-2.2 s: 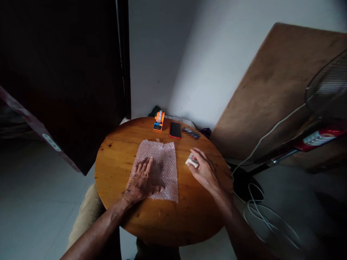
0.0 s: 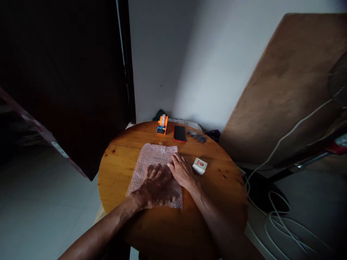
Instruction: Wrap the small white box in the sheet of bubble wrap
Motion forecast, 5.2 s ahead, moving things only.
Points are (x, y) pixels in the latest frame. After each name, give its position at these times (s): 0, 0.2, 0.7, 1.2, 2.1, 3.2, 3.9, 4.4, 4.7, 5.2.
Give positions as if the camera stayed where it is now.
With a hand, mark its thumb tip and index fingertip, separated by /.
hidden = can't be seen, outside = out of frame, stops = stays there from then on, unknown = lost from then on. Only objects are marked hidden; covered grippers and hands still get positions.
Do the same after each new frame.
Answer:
small white box: (200, 166) (200, 166) (196, 164) (151, 165) (162, 166) (158, 170) (157, 169) (158, 169) (158, 169) hidden
sheet of bubble wrap: (156, 172) (156, 173) (154, 170) (153, 176) (159, 176) (158, 177) (157, 177) (152, 170) (154, 168) (159, 161)
left hand: (174, 198)/(173, 172) (175, 201)/(172, 173) (174, 202)/(171, 175) (173, 195)/(172, 173) (154, 186)/(155, 168) (155, 192)/(152, 165) (153, 189)/(151, 165) (146, 201)/(150, 193) (147, 191)/(151, 192) (152, 163)/(153, 163)
right hand: (170, 163)/(170, 156) (173, 161)/(172, 153) (197, 167)/(196, 161) (150, 164)/(149, 164) (162, 169)/(163, 159) (161, 176)/(160, 168) (162, 176)/(158, 165) (163, 177)/(158, 162) (163, 173)/(159, 160) (164, 166)/(166, 164)

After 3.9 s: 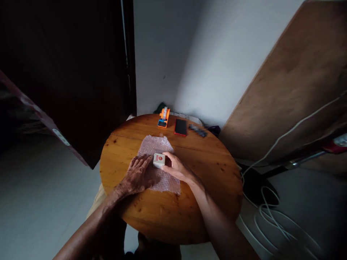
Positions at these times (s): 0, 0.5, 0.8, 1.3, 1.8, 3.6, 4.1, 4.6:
sheet of bubble wrap: (158, 168) (154, 161) (156, 159) (161, 153) (161, 154) (155, 153) (157, 152) (163, 150)
left hand: (154, 179)/(153, 157) (147, 189)/(151, 182) (148, 180)/(152, 181) (154, 154)/(155, 155) (163, 157)/(157, 158) (138, 158)/(134, 155) (142, 161)/(136, 162) (156, 154)/(152, 156)
right hand: (163, 167)/(160, 156) (164, 168)/(160, 153) (164, 165)/(160, 152) (166, 157)/(168, 156) (168, 158)/(170, 159) (156, 164)/(156, 163) (161, 164)/(153, 162) (159, 164)/(155, 164)

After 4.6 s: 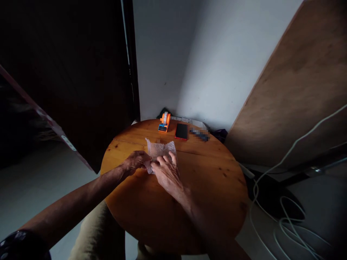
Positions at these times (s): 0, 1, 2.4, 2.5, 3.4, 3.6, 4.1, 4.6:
left hand: (153, 157)/(149, 159) (155, 166)/(158, 168) (157, 167)/(159, 171) (157, 168)/(160, 171) (157, 165)/(157, 164) (156, 165)/(156, 165) (158, 167)/(163, 163) (156, 165)/(160, 161)
right hand: (156, 167)/(152, 168) (172, 157)/(172, 152) (161, 158)/(163, 151) (162, 158)/(164, 151) (168, 158)/(165, 147) (169, 151)/(173, 146) (160, 147)/(162, 148) (160, 152)/(162, 152)

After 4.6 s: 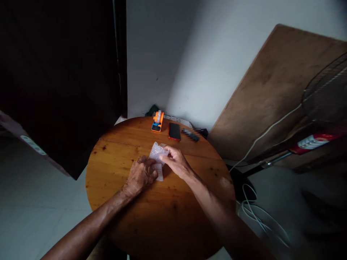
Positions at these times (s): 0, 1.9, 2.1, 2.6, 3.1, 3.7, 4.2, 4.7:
small white box: hidden (153, 177) (154, 173) (155, 172) (155, 171) (154, 169) hidden hidden
sheet of bubble wrap: (158, 160) (154, 170) (154, 168) (155, 168) (154, 167) (153, 168) stops
left hand: (154, 170)/(156, 164) (155, 164)/(153, 158) (154, 165)/(150, 152) (155, 167)/(150, 150) (155, 166)/(150, 150) (155, 164)/(151, 153) (154, 163)/(151, 156) (153, 162)/(151, 156)
right hand: (160, 156)/(161, 156) (156, 172)/(156, 158) (156, 166)/(156, 156) (161, 161)/(158, 154) (157, 152)/(157, 157) (157, 160)/(154, 163) (158, 165)/(151, 167) (159, 171)/(150, 169)

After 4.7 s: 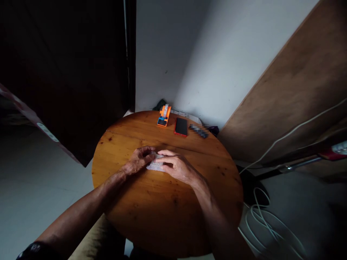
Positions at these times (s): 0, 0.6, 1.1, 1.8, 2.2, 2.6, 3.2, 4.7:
left hand: (156, 156)/(155, 150) (155, 155)/(154, 149) (153, 154)/(153, 148) (150, 151)/(148, 146) (152, 152)/(150, 150) (157, 158)/(154, 153) (157, 157)/(154, 156) (155, 155)/(155, 152)
right hand: (162, 165)/(153, 162) (163, 162)/(158, 164) (164, 161)/(158, 163) (170, 158)/(163, 148) (169, 151)/(166, 150) (160, 144)/(164, 152) (157, 153)/(156, 158) (168, 155)/(163, 156)

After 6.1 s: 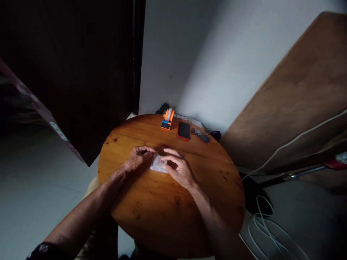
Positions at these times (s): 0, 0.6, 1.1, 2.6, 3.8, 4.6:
sheet of bubble wrap: (159, 164) (161, 165) (166, 164) (165, 162) (166, 163) (164, 160)
left hand: (155, 153)/(155, 153) (161, 162)/(160, 154) (161, 165)/(162, 155) (160, 163)/(160, 162) (159, 160)/(162, 150) (157, 160)/(156, 152)
right hand: (166, 164)/(162, 161) (168, 157)/(165, 160) (178, 151)/(175, 151) (173, 155)/(176, 145) (174, 153)/(172, 154) (176, 153)/(175, 153)

